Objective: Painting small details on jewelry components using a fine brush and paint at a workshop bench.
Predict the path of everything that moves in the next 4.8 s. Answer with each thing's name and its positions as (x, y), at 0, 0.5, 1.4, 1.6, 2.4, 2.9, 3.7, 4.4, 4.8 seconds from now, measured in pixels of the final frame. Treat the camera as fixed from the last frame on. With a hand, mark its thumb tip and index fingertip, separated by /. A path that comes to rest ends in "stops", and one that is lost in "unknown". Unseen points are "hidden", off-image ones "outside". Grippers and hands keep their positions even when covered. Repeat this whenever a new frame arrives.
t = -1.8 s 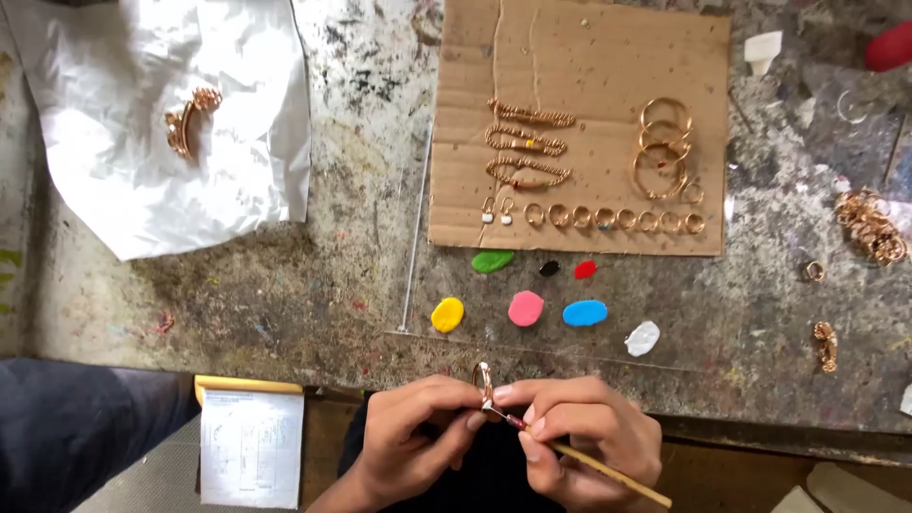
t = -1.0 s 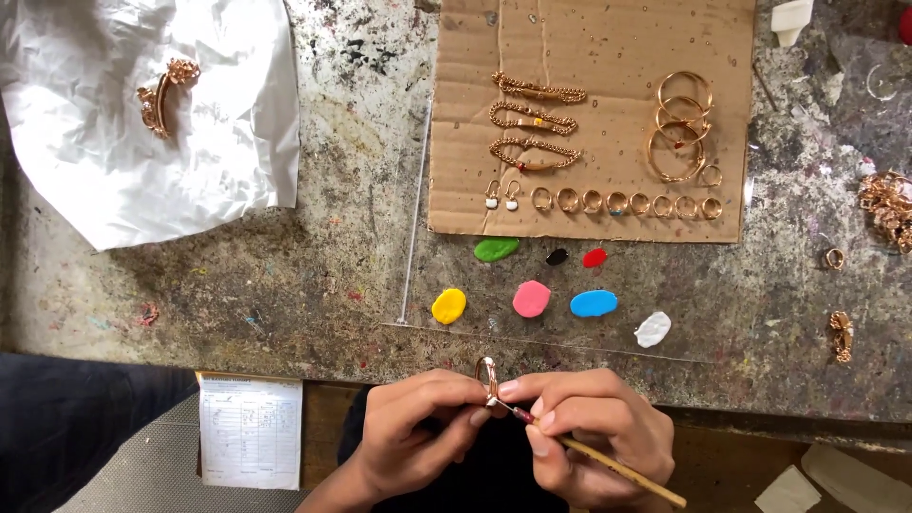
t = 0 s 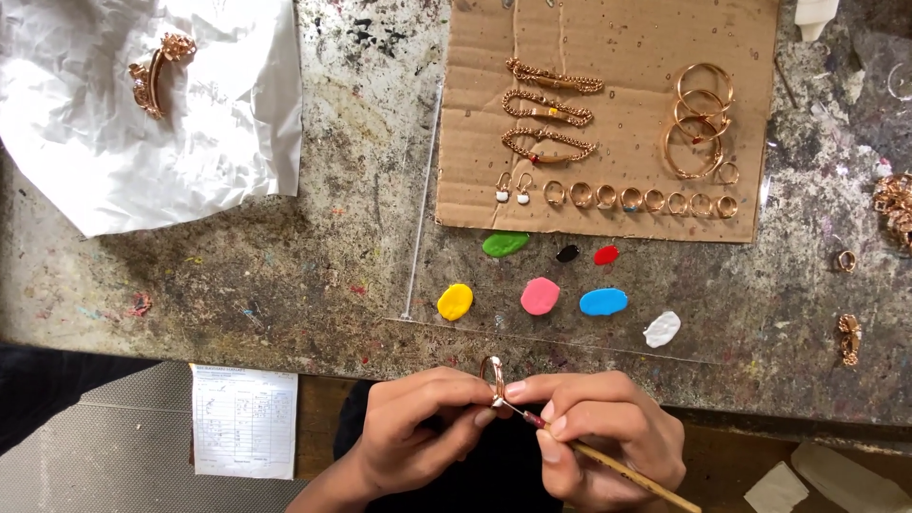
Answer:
small gold bangle with white painted details: (493, 380) (494, 380) (491, 378) (493, 379) (493, 384) (424, 459) outside outside outside
fine wooden-handled paintbrush: (604, 459) (602, 460) (601, 459) (603, 460) (604, 467) (569, 483) (538, 496) outside outside
wooden workbench drawer: hidden hidden hidden hidden hidden (550, 408) (542, 409) (534, 467) (564, 502)
left hand: (490, 413)/(494, 397) (486, 413)/(492, 397) (491, 415)/(494, 395) (491, 414)/(493, 395) (490, 415)/(494, 400) (427, 491)/(426, 479) outside outside outside
right hand: (546, 428)/(556, 426) (545, 428)/(555, 430) (541, 424)/(552, 424) (546, 425)/(554, 425) (551, 444)/(561, 438) (568, 465)/(576, 458) (500, 483)/(527, 481) outside outside

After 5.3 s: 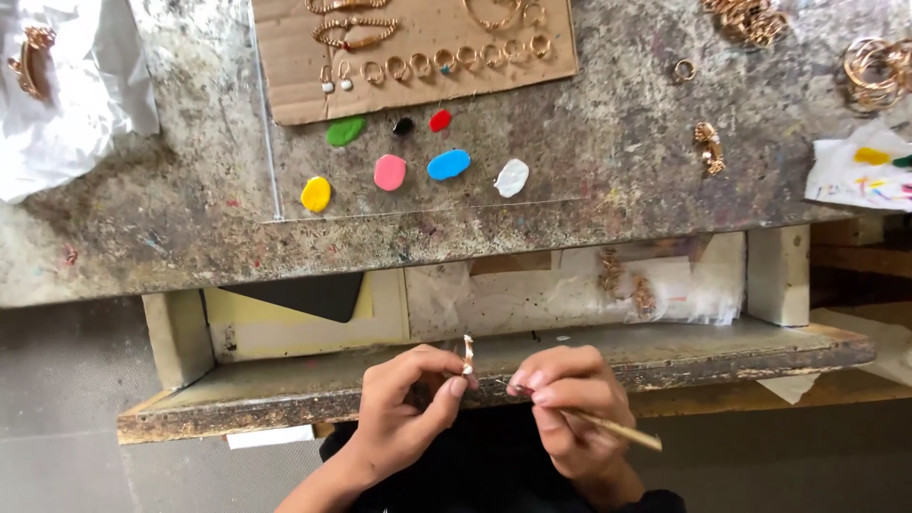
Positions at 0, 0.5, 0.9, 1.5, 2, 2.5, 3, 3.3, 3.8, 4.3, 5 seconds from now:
fine wooden-handled paintbrush: (594, 420) (563, 403) (555, 400) (546, 393) (545, 393) (547, 395) (549, 394) (550, 396) stops
left hand: (462, 380)/(467, 376) (470, 374)/(472, 365) (470, 369)/(472, 359) (468, 363)/(471, 354) (469, 363)/(468, 355) (471, 365)/(471, 355) stops
right hand: (542, 399)/(537, 398) (510, 382)/(522, 380) (506, 374)/(516, 374) (503, 369)/(509, 367) (502, 369)/(510, 367) (502, 370)/(511, 369) (506, 371)/(512, 369) (506, 373)/(512, 373) (507, 373)/(516, 372) stops

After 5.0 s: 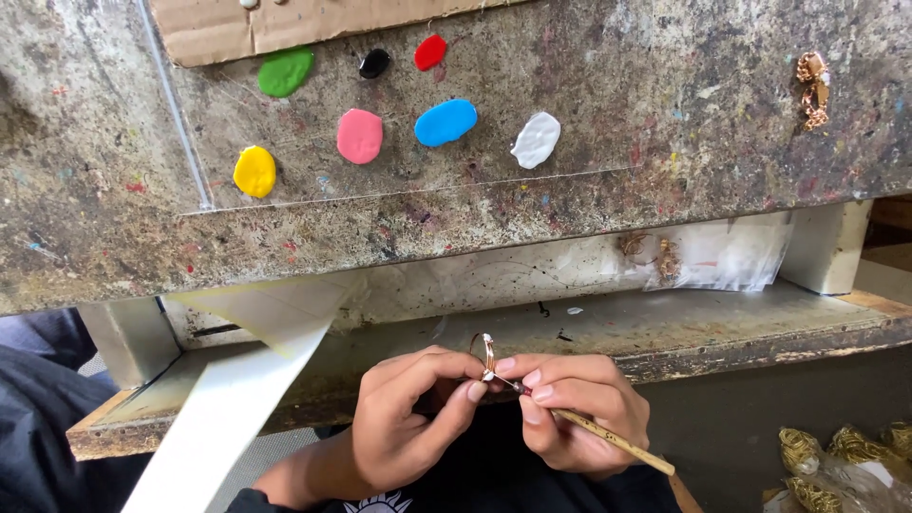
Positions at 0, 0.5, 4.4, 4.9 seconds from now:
small gold bangle with white painted details: (484, 356) (486, 356) (204, 362) (175, 356)
fine wooden-handled paintbrush: (587, 425) (587, 424) hidden (716, 304)
left hand: (481, 386)/(483, 376) (481, 388)/(483, 377) (210, 382)/(213, 365) (185, 376)/(177, 356)

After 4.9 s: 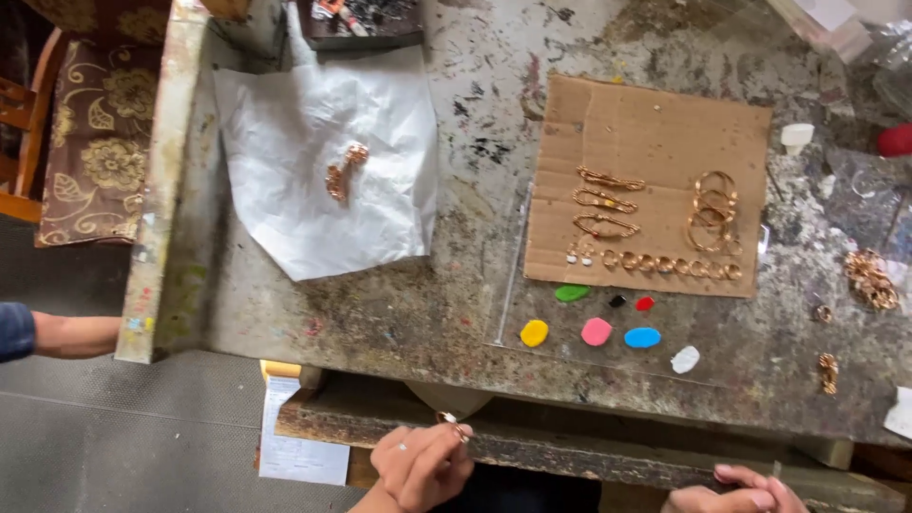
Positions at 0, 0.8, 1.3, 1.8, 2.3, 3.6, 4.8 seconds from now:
small gold bangle with white painted details: (456, 427) (580, 444) (589, 436) (577, 441) (576, 446) (524, 450) (528, 440)
fine wooden-handled paintbrush: (775, 484) outside (687, 498) (647, 479) (633, 473) (755, 427) (607, 490)
left hand: (461, 443)/(457, 428) (574, 463)/(576, 458) (577, 452)/(580, 451) (568, 457)/(571, 454) (568, 460)/(571, 455) (524, 469)/(528, 463) (526, 459)/(530, 453)
right hand: (771, 498)/(769, 477) (762, 499)/(760, 484) (671, 471)/(665, 463) (606, 450)/(637, 445) (588, 442)/(619, 431) (720, 391)/(725, 397) (563, 467)/(571, 471)

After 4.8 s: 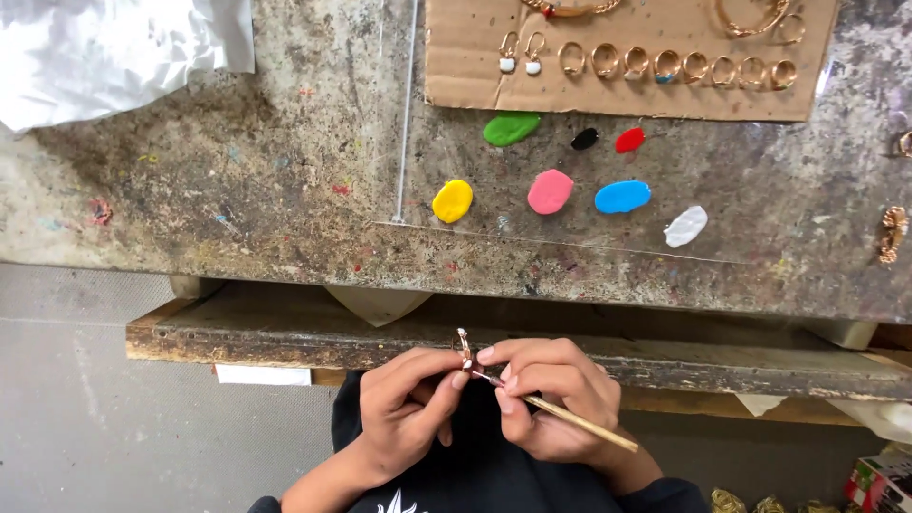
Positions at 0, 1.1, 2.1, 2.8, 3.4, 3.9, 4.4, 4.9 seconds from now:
small gold bangle with white painted details: (463, 349) (467, 349) (468, 349) (467, 352) (466, 355) (468, 356) (467, 357) (473, 370)
fine wooden-handled paintbrush: (559, 412) (553, 407) (550, 409) (549, 409) (549, 416) (554, 413) (551, 413) (577, 430)
left hand: (460, 373)/(466, 364) (461, 375)/(466, 359) (459, 375)/(466, 361) (457, 375)/(468, 365) (457, 378)/(465, 369) (459, 380)/(467, 374) (456, 380)/(466, 372) (459, 393)/(470, 381)
right hand: (501, 385)/(511, 389) (498, 381)/(507, 382) (494, 383)/(502, 385) (495, 383)/(504, 383) (497, 393)/(504, 392) (501, 388)/(511, 386) (498, 388)/(508, 386) (544, 399)/(536, 380)

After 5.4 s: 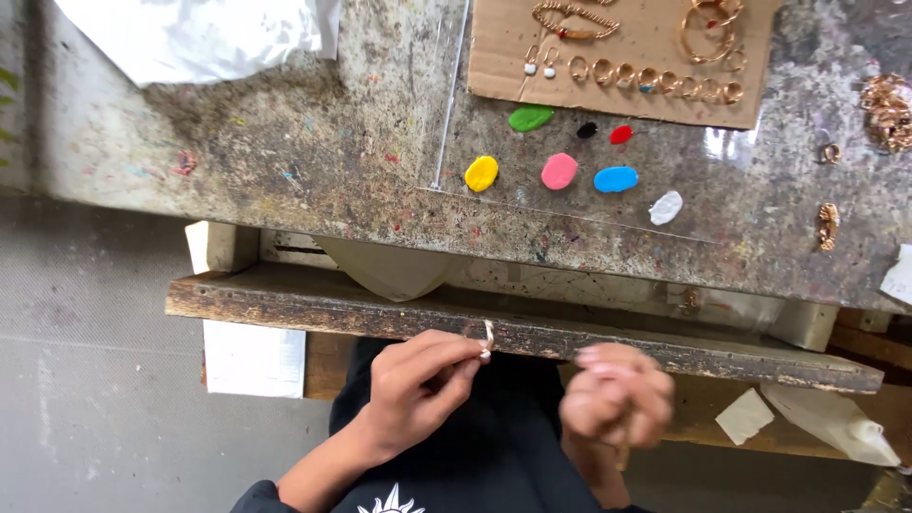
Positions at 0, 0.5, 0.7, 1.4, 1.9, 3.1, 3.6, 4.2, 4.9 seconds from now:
small gold bangle with white painted details: (486, 341) (408, 333) (414, 305) (444, 265) (578, 317) (516, 323) (504, 314) (494, 301) (489, 301)
fine wooden-handled paintbrush: (624, 435) (655, 402) (668, 366) (537, 313) (649, 341) (711, 370) (726, 277) stops
left hand: (474, 360)/(480, 349) (427, 343)/(412, 335) (418, 316)/(418, 308) (461, 285)/(456, 292) (554, 341)/(552, 333) (495, 342)/(511, 337) (491, 332)/(504, 320) (483, 317)/(492, 306) (483, 320)/(491, 310)
right hand: (624, 395)/(622, 384) (664, 382)/(662, 367) (671, 345)/(671, 336) (489, 280)/(517, 282) (588, 315)/(637, 316) (687, 329)/(675, 301) (705, 245)/(714, 252) (698, 240)/(708, 249) (695, 241)/(706, 249)

